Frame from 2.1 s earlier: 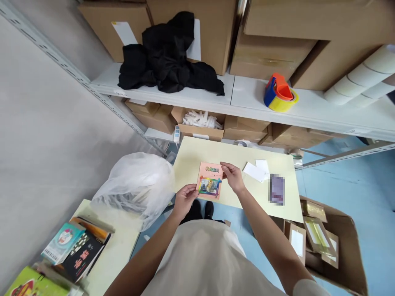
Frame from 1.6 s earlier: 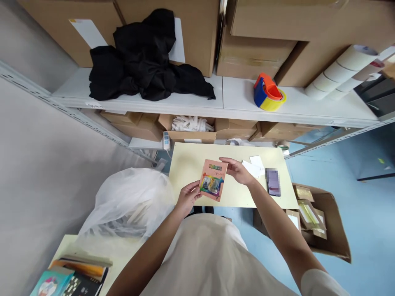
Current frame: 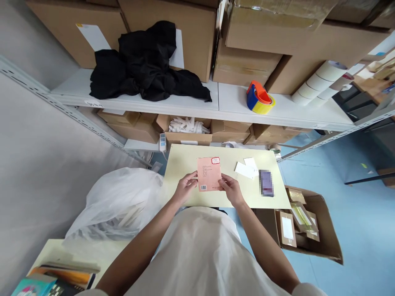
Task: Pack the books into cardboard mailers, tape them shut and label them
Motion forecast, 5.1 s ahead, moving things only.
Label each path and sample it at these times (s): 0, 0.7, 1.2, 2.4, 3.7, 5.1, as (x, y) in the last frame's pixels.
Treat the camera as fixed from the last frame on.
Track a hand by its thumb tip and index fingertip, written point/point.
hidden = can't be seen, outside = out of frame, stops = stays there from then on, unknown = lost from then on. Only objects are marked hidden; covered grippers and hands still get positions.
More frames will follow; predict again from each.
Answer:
small pink picture book: (209, 174) (206, 173) (208, 184) (208, 173) (178, 154) (178, 154)
orange and blue tape dispenser: (260, 99) (260, 99) (260, 99) (260, 99) hidden (260, 159)
left hand: (199, 181)/(200, 172) (199, 179)/(195, 171) (199, 184)/(200, 179) (198, 181)/(199, 179) (171, 162)/(172, 156) (258, 170)/(248, 159)
right hand: (220, 180)/(217, 174) (217, 178)/(215, 178) (218, 167)/(214, 167) (212, 159)/(211, 160) (183, 158)/(184, 157) (264, 170)/(270, 160)

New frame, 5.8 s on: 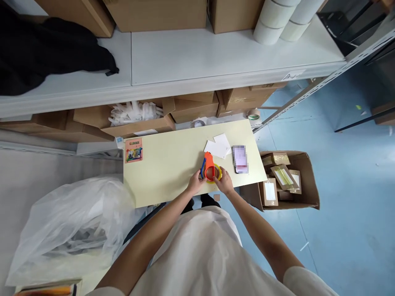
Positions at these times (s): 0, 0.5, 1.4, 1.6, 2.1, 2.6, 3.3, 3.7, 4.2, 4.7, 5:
large translucent plastic bag: (71, 226) (71, 226) (71, 226) (76, 225) (99, 213) (109, 212) (96, 222) (84, 229) (75, 238) stops
white foam wrapping sheet: hidden hidden hidden hidden hidden hidden hidden (70, 251) (50, 270) outside outside
left hand: (207, 178)/(205, 170) (205, 177)/(201, 168) (114, 236)/(116, 228) (96, 248)/(100, 239) (49, 227)/(58, 214) (43, 235)/(47, 218) (61, 253)/(56, 244) (32, 270)/(49, 256) outside outside outside
right hand: (215, 177)/(219, 167) (216, 172)/(223, 161) (139, 212)/(135, 216) (112, 225)/(108, 230) (95, 203)/(87, 193) (114, 210)/(113, 206) (84, 229)/(93, 215) (71, 260)/(68, 260) (62, 275)/(53, 258) outside unknown

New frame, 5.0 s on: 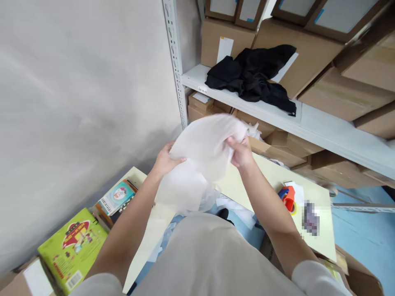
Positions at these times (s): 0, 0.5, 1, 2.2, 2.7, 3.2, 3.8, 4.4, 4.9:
small pink picture book: (230, 150) (230, 150) (230, 150) (231, 150) (244, 165) (259, 193) (258, 194) (274, 194) (258, 186)
white foam wrapping sheet: (199, 156) (236, 171) (241, 181) (234, 181) (234, 181) (234, 181) (234, 181) (248, 185) (247, 184)
left hand: (185, 159)/(178, 146) (208, 154)/(211, 152) (237, 177)/(241, 169) unknown
right hand: (228, 139)/(227, 132) (281, 183)/(284, 181) (273, 205)/(277, 198) (238, 157)/(238, 156) (251, 169)/(249, 169) (267, 204)/(263, 200) (264, 202)/(266, 201) (272, 203)/(273, 201) unknown

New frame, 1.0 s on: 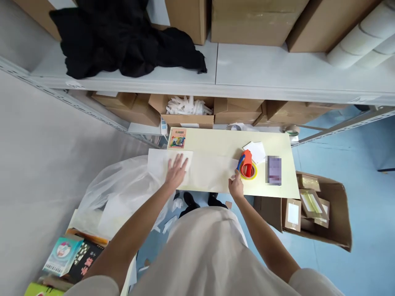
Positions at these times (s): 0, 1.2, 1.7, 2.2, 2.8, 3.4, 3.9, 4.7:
small pink picture book: (177, 138) (177, 138) (195, 150) (220, 172) (220, 172) (231, 168) (214, 166) (210, 165)
white foam wrapping sheet: (194, 170) (189, 172) (189, 172) (189, 172) (189, 172) (201, 172) (203, 169) (204, 169)
right hand: (232, 180)/(235, 170) (183, 145)/(188, 142) (199, 154)/(199, 153) (227, 180)/(224, 177) (225, 179)/(228, 175) (228, 180)/(231, 176) unknown

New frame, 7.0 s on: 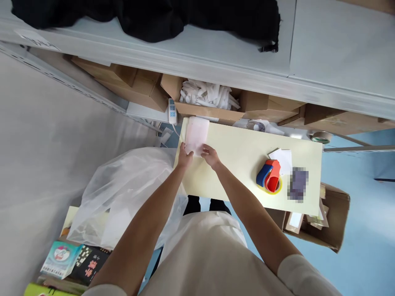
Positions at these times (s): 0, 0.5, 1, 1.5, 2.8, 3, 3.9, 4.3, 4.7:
left hand: (194, 152)/(185, 142) (187, 152)/(177, 142) (204, 194)/(200, 181) (172, 279)/(166, 261) outside outside outside outside (177, 281)/(172, 272)
right hand: (202, 155)/(201, 145) (205, 156)/(206, 147) (228, 191)/(226, 183) (188, 231)/(187, 223) outside outside outside (226, 280)/(221, 260) (296, 252)/(288, 235)

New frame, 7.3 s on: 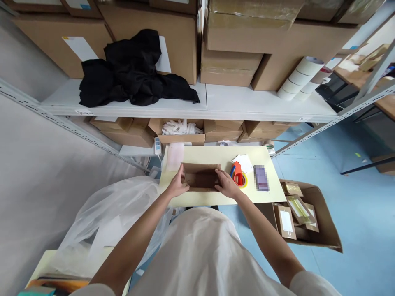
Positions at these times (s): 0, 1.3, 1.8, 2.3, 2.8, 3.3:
orange and blue tape dispenser: (238, 174) (238, 174) (238, 174) (238, 174) (236, 172) (222, 176)
brown cardboard mailer with white label: (201, 178) (200, 178) (203, 180) (206, 178) (207, 181) (206, 184)
left hand: (188, 186)/(183, 164) (181, 185)/(182, 179) (185, 186)/(185, 173) (204, 190)/(204, 175) (204, 191)/(204, 176) (205, 194)/(205, 179)
right hand: (218, 186)/(216, 170) (218, 185)/(218, 177) (219, 189)/(217, 175) (228, 180)/(228, 174) (236, 174)/(237, 176) (226, 167)/(232, 176)

